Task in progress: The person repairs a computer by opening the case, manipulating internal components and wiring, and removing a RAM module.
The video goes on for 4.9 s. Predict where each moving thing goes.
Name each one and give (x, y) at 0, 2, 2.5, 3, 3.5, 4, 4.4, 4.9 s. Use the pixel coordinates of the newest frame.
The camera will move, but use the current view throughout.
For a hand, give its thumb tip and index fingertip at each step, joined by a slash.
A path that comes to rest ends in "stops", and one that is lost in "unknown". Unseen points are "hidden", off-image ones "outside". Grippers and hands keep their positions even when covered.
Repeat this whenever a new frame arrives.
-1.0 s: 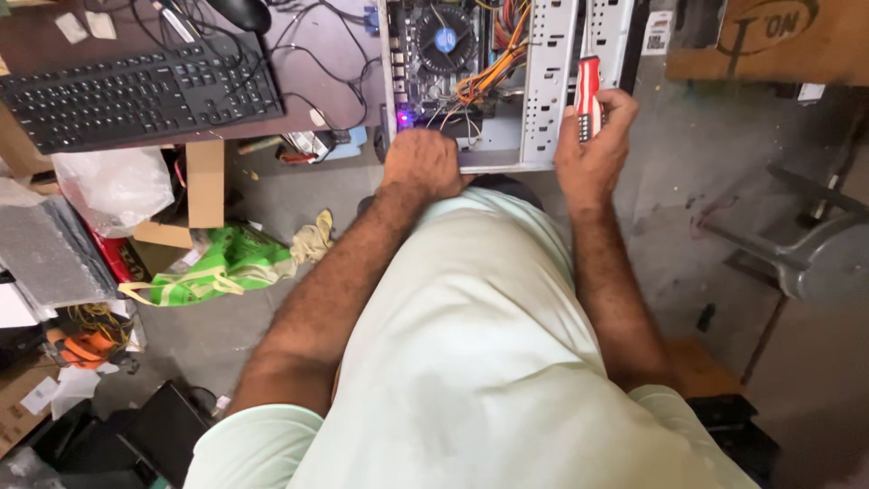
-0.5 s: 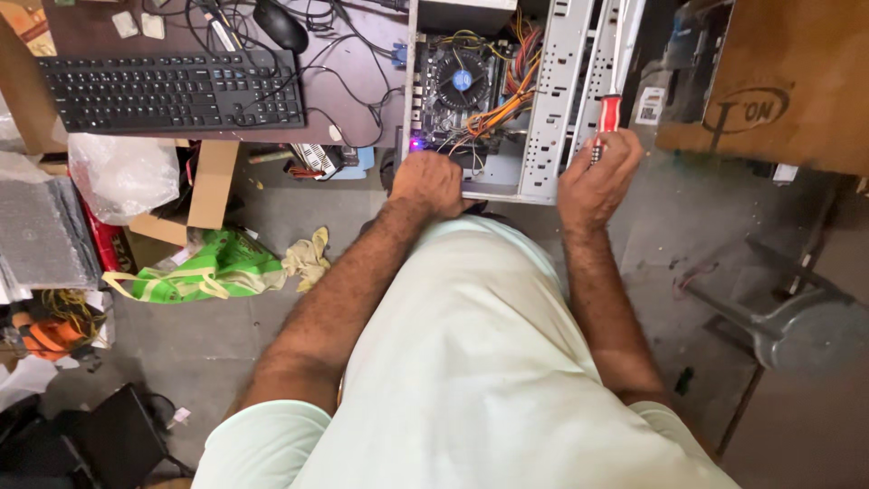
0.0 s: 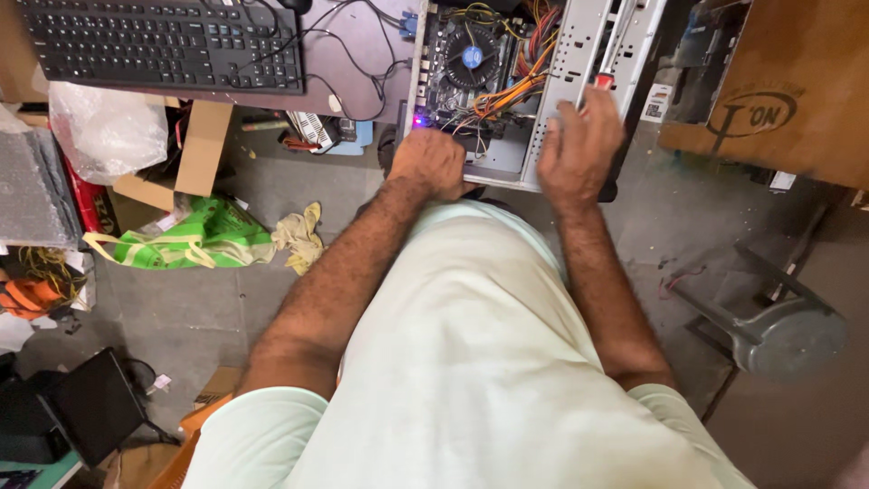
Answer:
screwdriver with stars-and-stripes handle: (604, 82) (619, 96) stops
left hand: (480, 182)/(451, 160) (469, 179)/(448, 158) (463, 189)/(444, 176) (469, 194)/(445, 176) (471, 193)/(450, 178) (471, 188)/(455, 177) (474, 192)/(455, 176) (477, 196)/(451, 175)

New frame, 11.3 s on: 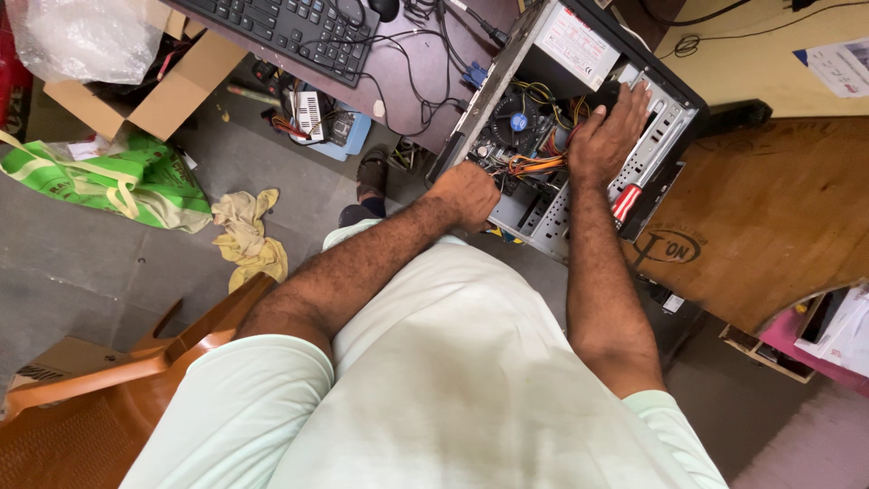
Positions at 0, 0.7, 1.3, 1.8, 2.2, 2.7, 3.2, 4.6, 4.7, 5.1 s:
left hand: (480, 223)/(469, 205) (481, 229)/(470, 207) (466, 180)/(460, 175) (291, 326)/(273, 323) (254, 377)/(239, 378) (255, 354)/(242, 355) (257, 316)/(248, 316) (331, 47)/(300, 6) (335, 45)/outside (349, 64)/(308, 17)

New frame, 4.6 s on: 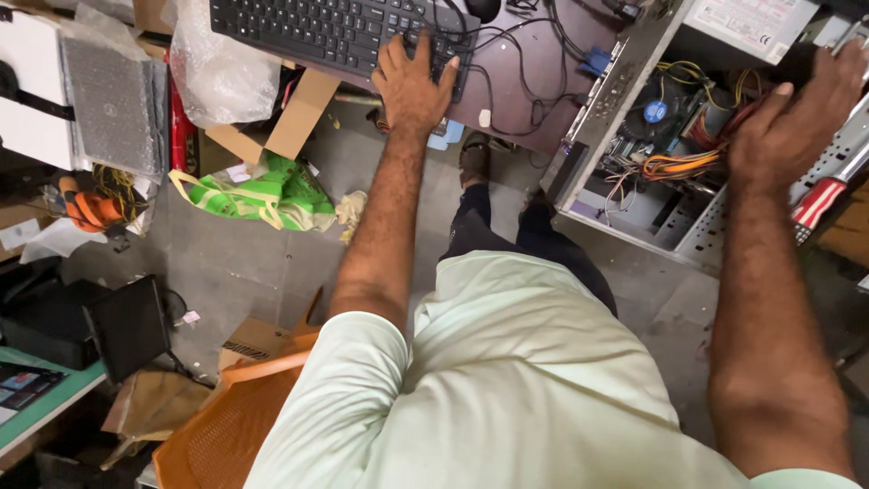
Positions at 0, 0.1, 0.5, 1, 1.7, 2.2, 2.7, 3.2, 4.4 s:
black power cord with plug: (623, 9) (623, 9) (623, 9) (623, 9) (623, 9) (623, 9) (623, 9) outside outside
left hand: (455, 65)/(422, 31) (459, 62)/(418, 22) (474, 79)/(431, 41) (465, 86)/(423, 37) (484, 102)/(447, 50) (487, 105)/(446, 46) (505, 120)/(496, 108) outside/(600, 9) outside
right hand: (787, 89)/(824, 48) (787, 90)/(823, 46) (783, 89)/(818, 46) (780, 87)/(817, 46) (776, 77)/(816, 33) (780, 77)/(825, 34) (791, 76)/(841, 37) (792, 88)/(849, 47) (792, 100)/(830, 69)

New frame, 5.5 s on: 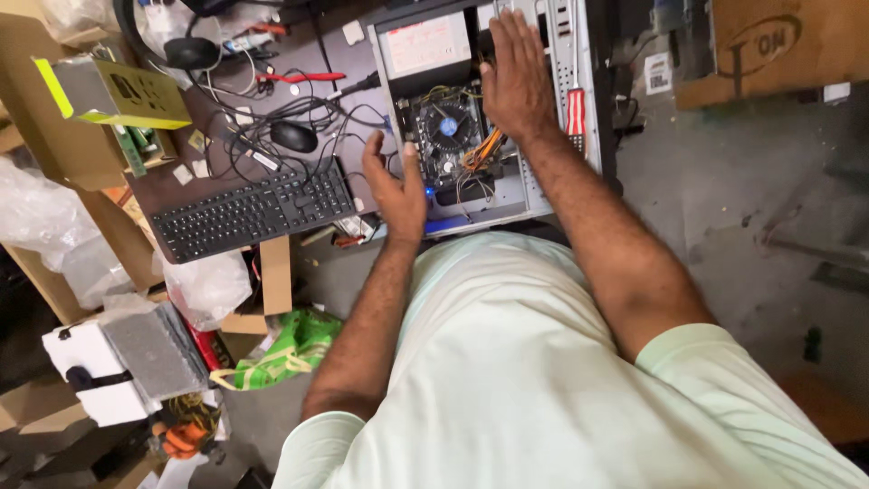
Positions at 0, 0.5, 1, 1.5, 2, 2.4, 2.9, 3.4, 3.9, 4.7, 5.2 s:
orange and yellow power wire bundle: (483, 149) (483, 149) (483, 149) (491, 133) (509, 118) (504, 118) (498, 118) (507, 108) (502, 110) (500, 130) (496, 124)
left hand: (408, 149)/(375, 133) (436, 163)/(399, 137) (444, 168)/(413, 141) (426, 163)/(395, 143) (420, 162)/(391, 143) (423, 163)/(393, 144) (426, 163)/(392, 143) (426, 162)/(391, 143) (429, 163)/(391, 144) (441, 170)/(413, 148) (482, 194)/(452, 147)
right hand: (488, 67)/(497, 20) (546, 181)/(565, 145) (513, 187)/(509, 179) (474, 184)/(467, 175) (487, 167)/(476, 150) (481, 164)/(473, 155) (470, 175)/(457, 166) (475, 163)/(465, 147) (476, 165)/(460, 144) (489, 172)/(472, 149) (483, 163)/(470, 140)

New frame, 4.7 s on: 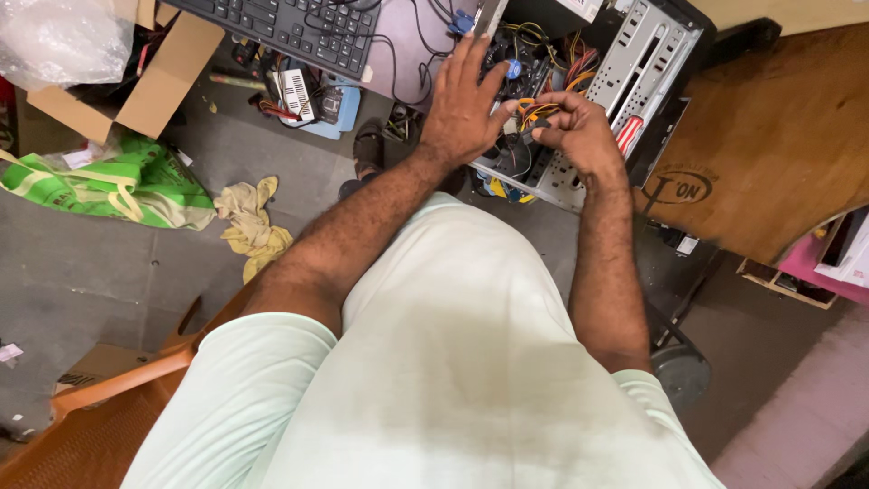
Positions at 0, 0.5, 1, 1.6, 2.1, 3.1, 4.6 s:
orange and yellow power wire bundle: (542, 107) (548, 101) (557, 98) (555, 101) (554, 104) (550, 97) (546, 108)
left hand: (514, 102)/(500, 61) (531, 150)/(536, 89) (524, 129)/(524, 101) (513, 130)/(517, 105) (507, 135)/(521, 106) (505, 94)/(506, 86) (516, 128)/(519, 105)
right hand: (536, 136)/(536, 104) (532, 124)/(534, 95) (540, 139)/(542, 98) (541, 176)/(546, 160) (515, 150)/(517, 140) (489, 156)/(504, 127) (566, 55)/(560, 41)

